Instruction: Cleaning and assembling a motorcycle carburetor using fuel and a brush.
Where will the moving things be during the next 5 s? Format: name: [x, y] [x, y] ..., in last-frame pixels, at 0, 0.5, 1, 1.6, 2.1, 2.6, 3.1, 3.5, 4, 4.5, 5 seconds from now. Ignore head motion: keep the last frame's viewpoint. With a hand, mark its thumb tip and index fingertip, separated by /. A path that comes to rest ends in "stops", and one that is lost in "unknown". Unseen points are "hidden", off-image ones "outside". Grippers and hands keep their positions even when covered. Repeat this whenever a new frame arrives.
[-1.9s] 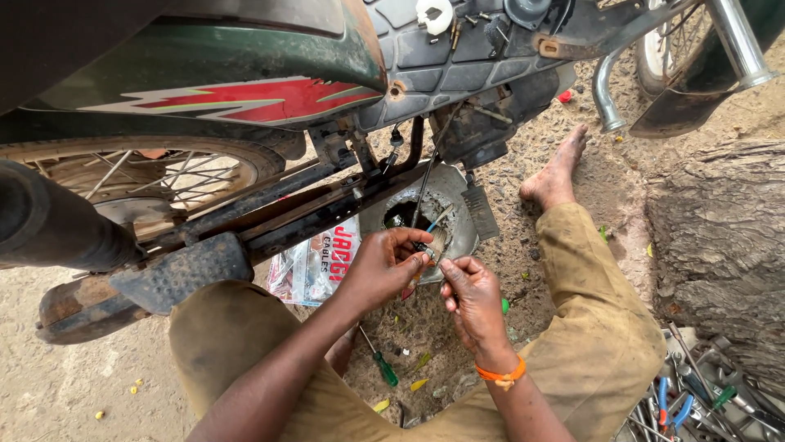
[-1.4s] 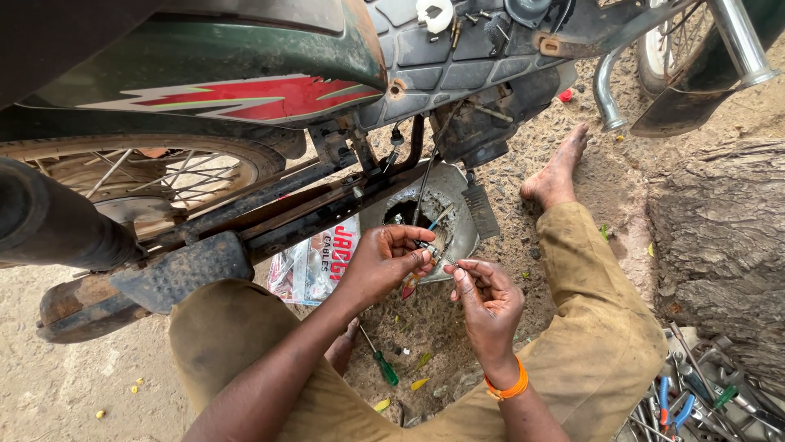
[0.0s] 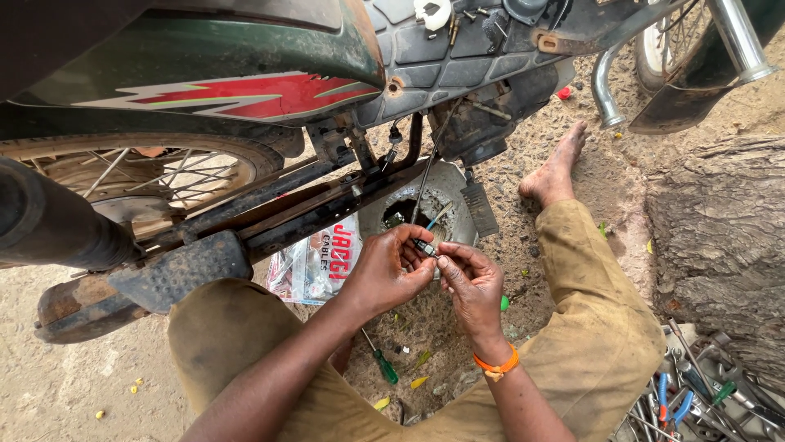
left hand: [432, 264]/[428, 241] [432, 265]/[429, 241] [432, 267]/[427, 240] [433, 267]/[428, 242] [433, 268]/[430, 239] [431, 269]/[433, 241] [432, 270]/[432, 248] [430, 269]/[431, 248] [429, 273]/[421, 253] [429, 266]/[414, 250] [442, 250]/[429, 236]
right hand: [443, 262]/[445, 248] [442, 263]/[436, 250] [443, 264]/[436, 252] [440, 266]/[436, 251] [440, 266]/[437, 251] [441, 267]/[439, 252] [438, 266]/[438, 252] [439, 267]/[438, 253] [435, 264]/[444, 257] [437, 262]/[431, 259] [448, 254]/[449, 257]

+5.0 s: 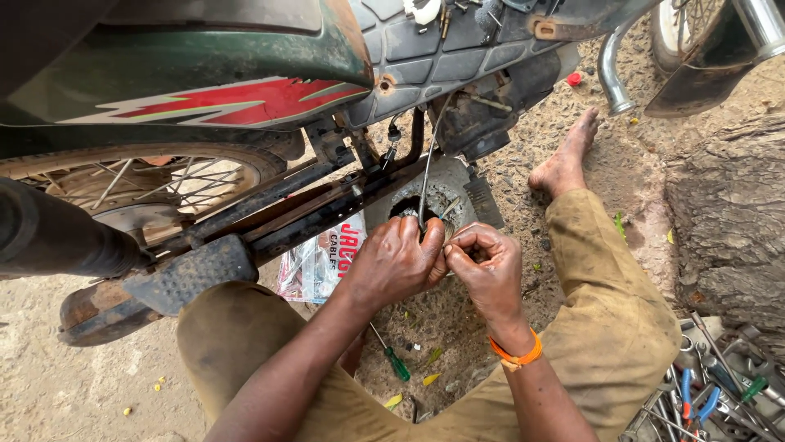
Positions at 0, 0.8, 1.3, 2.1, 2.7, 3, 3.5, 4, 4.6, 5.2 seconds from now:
left hand: [442, 246]/[428, 233] [438, 250]/[418, 231] [439, 257]/[417, 232] [431, 253]/[414, 236] [436, 251]/[416, 235] [432, 247]/[416, 234] [432, 248]/[416, 235] [433, 248]/[416, 233] [430, 247]/[417, 234] [427, 264]/[419, 242]
right hand: [447, 250]/[449, 254] [458, 248]/[454, 222] [449, 247]/[444, 234] [449, 255]/[452, 244] [451, 251]/[454, 238] [448, 251]/[448, 239] [449, 250]/[451, 238] [449, 252]/[452, 239] [442, 254]/[441, 239] [445, 267]/[439, 256]

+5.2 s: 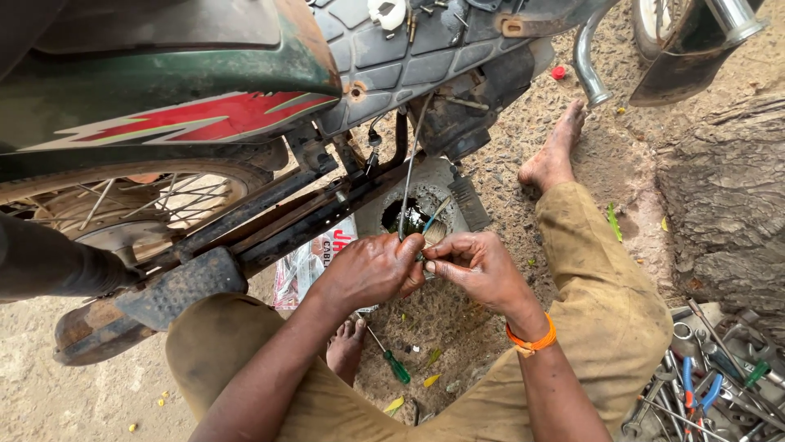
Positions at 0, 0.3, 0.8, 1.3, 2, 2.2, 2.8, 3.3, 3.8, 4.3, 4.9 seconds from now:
black cable with metal plunger end: [421, 255] [414, 251] [414, 248] [416, 246] [410, 247] [407, 246] [405, 249] [405, 245] [410, 244] [414, 244] [422, 248]
left hand: [418, 266]/[409, 244] [411, 266]/[410, 236] [413, 260]/[423, 226] [417, 259]/[423, 231] [411, 252]/[415, 245] [410, 250]/[412, 247] [409, 255]/[410, 247] [407, 252]/[404, 226] [409, 247]/[409, 225] [415, 244]/[414, 228] [415, 246]/[413, 238]
right hand: [437, 268]/[430, 257] [431, 268]/[427, 253] [432, 265]/[425, 253] [430, 262]/[428, 248] [425, 268]/[421, 257] [418, 267]/[416, 253] [423, 263]/[414, 257] [420, 270]/[407, 264] [416, 269]/[410, 257] [418, 261]/[415, 250] [454, 251]/[424, 243]

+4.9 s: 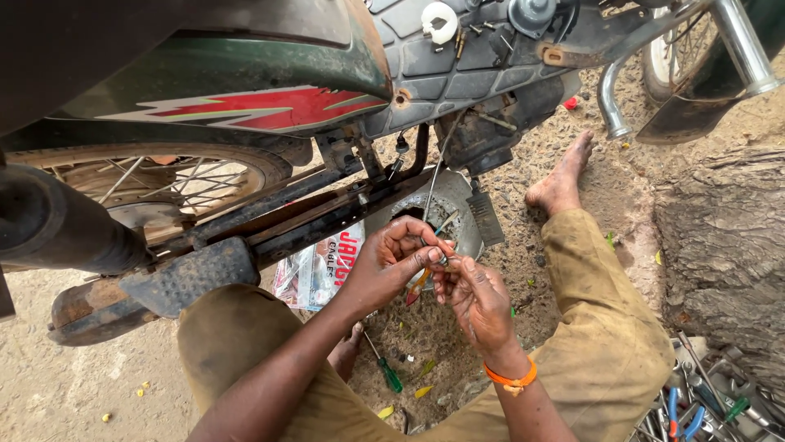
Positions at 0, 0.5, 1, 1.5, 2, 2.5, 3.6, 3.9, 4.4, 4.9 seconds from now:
black cable with metal plunger end: [440, 255] [437, 254] [437, 254] [417, 242] [388, 239] [389, 250] stops
plastic fuel bottle with green cap: [512, 312] [512, 312] [512, 312] [512, 312] [469, 327] [506, 326] hidden hidden hidden hidden
left hand: [436, 252]/[434, 244] [436, 251]/[437, 233] [435, 248]/[437, 229] [428, 248]/[431, 221] [394, 223]/[406, 221] [389, 228]/[401, 226] [396, 249]/[396, 235] [399, 250]/[399, 239] [400, 251]/[401, 239] [402, 260]/[401, 242]
right hand: [470, 261]/[441, 250] [447, 272]/[442, 265] [444, 268]/[447, 260] [496, 279]/[497, 280] [476, 294]/[471, 300] [538, 278]/[539, 262] [502, 310]/[548, 282] [502, 310]/[546, 284] [501, 312]/[545, 285] [509, 314]/[552, 289]

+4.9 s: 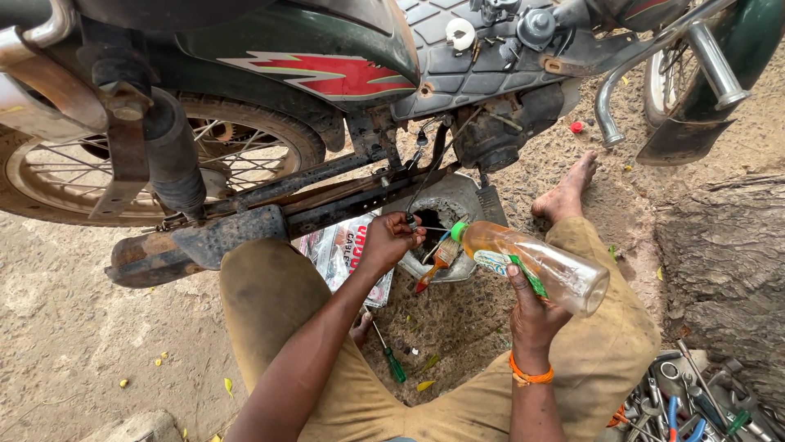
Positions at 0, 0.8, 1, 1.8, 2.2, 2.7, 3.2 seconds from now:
black cable with metal plunger end: [410, 221] [407, 220] [400, 215] [393, 209] stops
plastic fuel bottle with green cap: [531, 264] [532, 268] [548, 260] [682, 360] [726, 426] [600, 331] [537, 284]
left hand: [420, 240]/[420, 224] [406, 224]/[419, 215] [406, 225]/[409, 212] [417, 250]/[421, 234] [425, 260]/[429, 237] [406, 291]/[418, 276] [416, 308]/[420, 294]
right hand: [514, 271]/[550, 252] [514, 272]/[550, 254] [536, 259]/[555, 247] [730, 356]/[687, 319] [762, 426]/[743, 399] [572, 324]/[557, 314] [551, 284]/[534, 285]

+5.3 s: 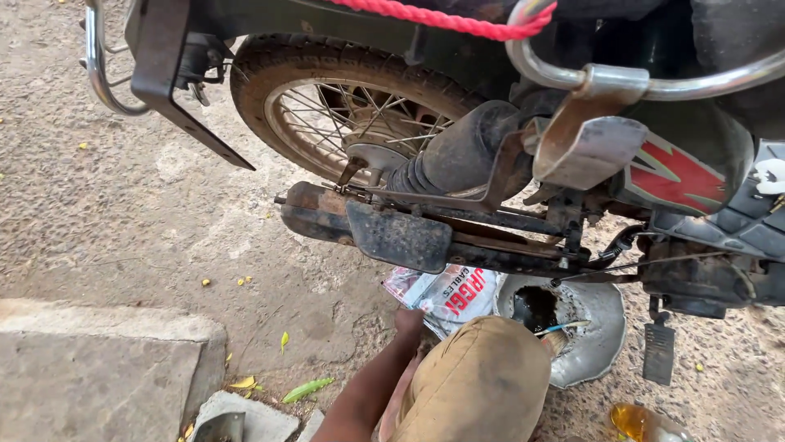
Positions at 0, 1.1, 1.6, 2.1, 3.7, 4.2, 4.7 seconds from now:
Jaggi Cables plastic packet: [444, 295] hidden hidden hidden [414, 434] stops

